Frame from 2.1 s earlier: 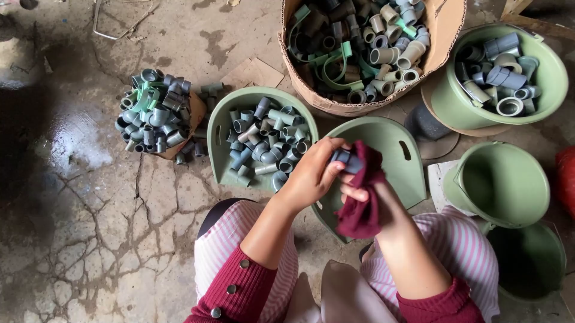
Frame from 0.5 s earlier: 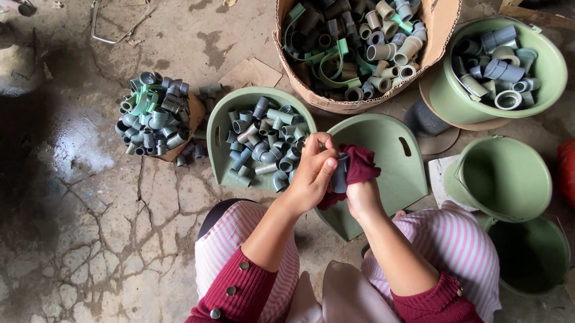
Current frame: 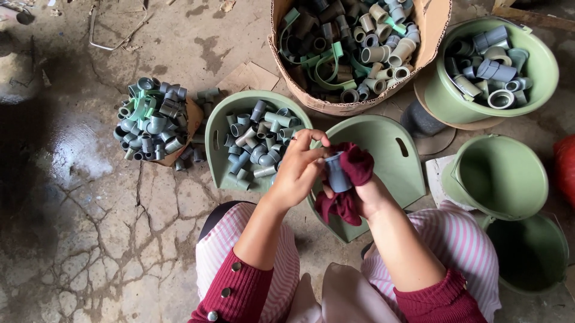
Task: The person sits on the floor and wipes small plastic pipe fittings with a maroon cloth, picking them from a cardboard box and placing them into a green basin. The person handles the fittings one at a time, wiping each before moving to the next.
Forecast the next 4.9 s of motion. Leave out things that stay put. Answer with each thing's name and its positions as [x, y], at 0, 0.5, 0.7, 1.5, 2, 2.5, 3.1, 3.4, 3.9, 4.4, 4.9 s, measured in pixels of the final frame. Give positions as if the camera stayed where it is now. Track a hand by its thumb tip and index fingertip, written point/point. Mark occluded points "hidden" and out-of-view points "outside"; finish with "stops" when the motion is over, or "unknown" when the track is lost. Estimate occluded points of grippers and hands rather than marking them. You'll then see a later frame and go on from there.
maroon cloth: [352, 175] [349, 192] [349, 174] [353, 170] [348, 173] [367, 169] [406, 153] [414, 135] [410, 99] [354, 110] [359, 101]
blue-grey pipe fitting: [337, 172] [336, 172] [329, 174] [326, 155] [319, 152] [338, 167] [366, 136] [413, 90] [497, 82] stops
left hand: [323, 157]/[322, 173] [324, 155]/[326, 165] [323, 154]/[317, 173] [312, 141]/[322, 149] [303, 142]/[319, 136] [331, 154]/[343, 155] [354, 160]/[335, 122] [378, 153]/[385, 139] [351, 148]/[356, 146] [316, 91]/[316, 93] [315, 59]/[315, 45]
right hand: [343, 150]/[325, 167] [344, 158]/[321, 175] [345, 153]/[325, 174] [340, 151]/[333, 169] [340, 153]/[330, 169] [349, 152]/[336, 167] [380, 154]/[370, 162] [418, 106]/[404, 107] [400, 85]/[405, 76] [357, 119]/[343, 80] [362, 110]/[351, 103]

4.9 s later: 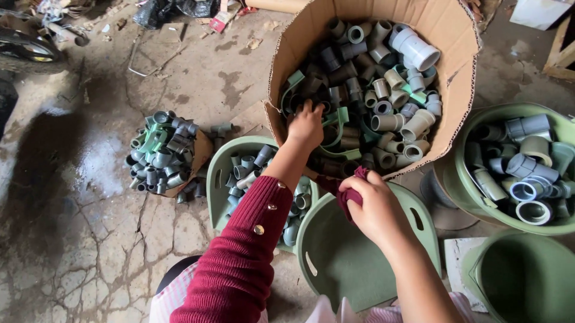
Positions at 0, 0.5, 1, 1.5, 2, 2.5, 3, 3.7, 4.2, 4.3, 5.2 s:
maroon cloth: [350, 190] [358, 185] [314, 284] [311, 305] [274, 282] [292, 271] [290, 278] [302, 298] [343, 280] [334, 286] outside
olive-green pipe fitting: hidden [315, 113] [303, 236] [289, 256] [278, 246] hidden hidden [294, 263] [296, 278] [296, 273] [293, 278]
left hand: [319, 122]/[321, 107] [324, 115]/[318, 115] [295, 251]/[298, 256] [274, 244]/[287, 245] [265, 238]/[271, 239] [282, 255]/[299, 247] [286, 253]/[296, 242] [291, 272]/[298, 257] [281, 301]/[287, 273] [278, 292]/[285, 268] [260, 315]/[277, 275]
right hand: [353, 201]/[341, 190] [363, 187]/[353, 174] [311, 245]/[302, 235] [318, 274]/[305, 259] [267, 272]/[272, 254] [272, 263]/[297, 247] [294, 268]/[291, 264] [306, 301]/[294, 271] [358, 263]/[354, 248] [337, 281]/[337, 248] [305, 274]/[284, 283]

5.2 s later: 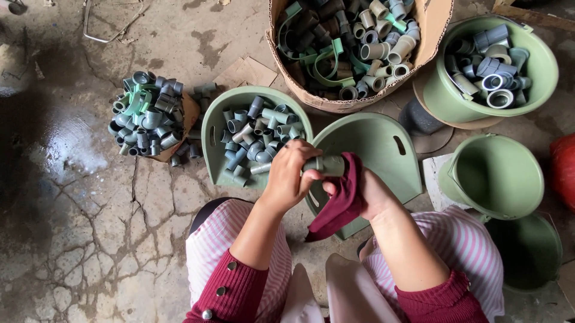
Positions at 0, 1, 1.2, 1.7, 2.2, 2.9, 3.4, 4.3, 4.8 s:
maroon cloth: [342, 202] [335, 177] [334, 186] [463, 84] [412, 74] [316, 37] [321, 34] [312, 156] [309, 161]
olive-green pipe fitting: [326, 165] [317, 165] [317, 151] [502, 55] [471, 81] stops
grey-teal pipe fitting: hidden hidden hidden hidden hidden hidden [327, 21] [304, 138] [305, 143]
left hand: [315, 177]/[318, 155] [324, 171]/[325, 155] [317, 155]/[294, 115] [318, 142]/[312, 122] [354, 155]/[351, 132] [259, 102]/[269, 97] [245, 109]/[252, 104] [297, 137]/[299, 126] [287, 133]/[304, 128]
right hand: [337, 158]/[320, 169] [328, 155]/[330, 170] [330, 161]/[330, 165] [492, 72]/[481, 59] [436, 54]/[428, 45] [319, 39]/[319, 7] [325, 33]/[329, 12] [314, 161]/[311, 133] [308, 162]/[307, 135]

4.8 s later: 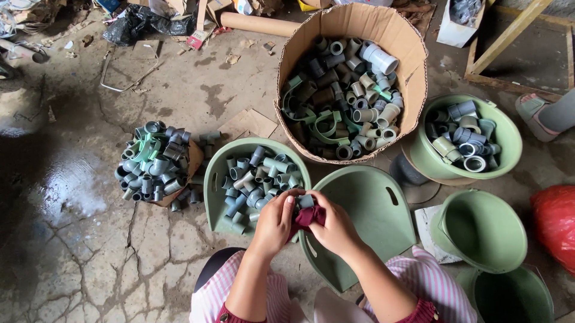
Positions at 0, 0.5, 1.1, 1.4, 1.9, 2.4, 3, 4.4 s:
maroon cloth: [308, 217] [328, 205] [308, 216] [311, 215] [325, 240] [296, 220] [309, 231] [340, 192]
grey-teal pipe fitting: [305, 202] [287, 199] [290, 209] [293, 209] [301, 215] hidden hidden [323, 201]
left hand: [290, 195]/[304, 190] [280, 201]/[286, 188] [283, 192]/[295, 204] [282, 190]/[295, 200] [280, 200]/[296, 202] [288, 196]/[288, 205] [291, 206]/[294, 211] [328, 217]/[315, 197]
right hand: [307, 218]/[306, 193] [338, 184]/[342, 167] [321, 217]/[306, 210] [323, 218]/[308, 215] [335, 203]/[330, 206] [288, 232]/[296, 214] [307, 203]/[301, 199] [346, 184]/[332, 185]

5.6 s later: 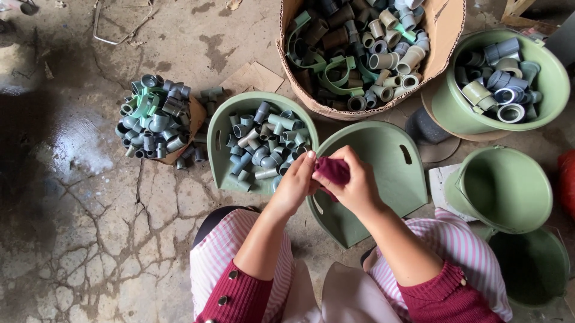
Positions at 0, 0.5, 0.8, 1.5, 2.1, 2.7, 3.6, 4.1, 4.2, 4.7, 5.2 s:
maroon cloth: [332, 171] [337, 207] [346, 177] [490, 106] [386, 92] [327, 41] [318, 142] [348, 168] [328, 174] [361, 141] [347, 140]
grey-teal pipe fitting: hidden [320, 177] [304, 157] [504, 62] [541, 67] stops
light grey pipe fitting: hidden hidden hidden hidden hidden hidden [302, 124] [332, 152] [318, 148] [339, 157] [327, 157]
left hand: [314, 152]/[320, 169] [323, 186]/[318, 174] [283, 156]/[292, 151] [346, 161]/[345, 145] [364, 167]/[363, 157] [260, 115]/[264, 112] [291, 133]/[299, 116] [327, 162]/[335, 145] [311, 158]/[319, 140] [323, 158]/[339, 147] [310, 151]/[327, 149]
right hand: [315, 172]/[330, 160] [325, 152]/[316, 173] [340, 148]/[326, 144] [515, 77]/[524, 77] [387, 71]/[395, 60] [321, 38]/[339, 11] [308, 139]/[318, 111] [339, 168]/[358, 159] [319, 179]/[336, 174] [361, 140]/[374, 133] [350, 141]/[356, 135]

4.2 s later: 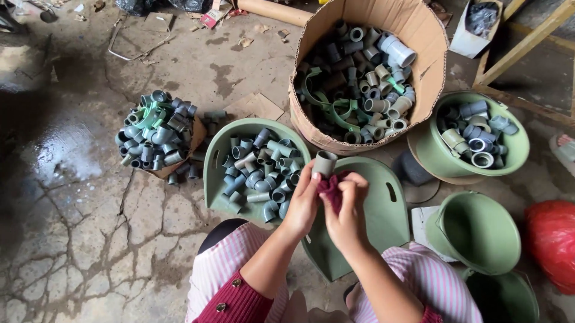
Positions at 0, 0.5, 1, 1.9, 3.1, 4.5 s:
maroon cloth: [331, 190] [359, 166] [348, 163] [312, 188] [327, 182] [323, 197]
light grey pipe fitting: [323, 166] [339, 178] [328, 176] [307, 163] [311, 176] [301, 193]
left hand: [316, 174]/[324, 160] [325, 177]/[339, 169] [313, 170]/[329, 170] [295, 160]/[315, 165] [297, 156]/[321, 164] [299, 156]/[308, 184]
right hand: [322, 194]/[338, 190] [360, 164]/[370, 161] [351, 164]/[356, 160] [305, 193]/[313, 179] [324, 178]/[329, 174] [322, 204]/[316, 190]

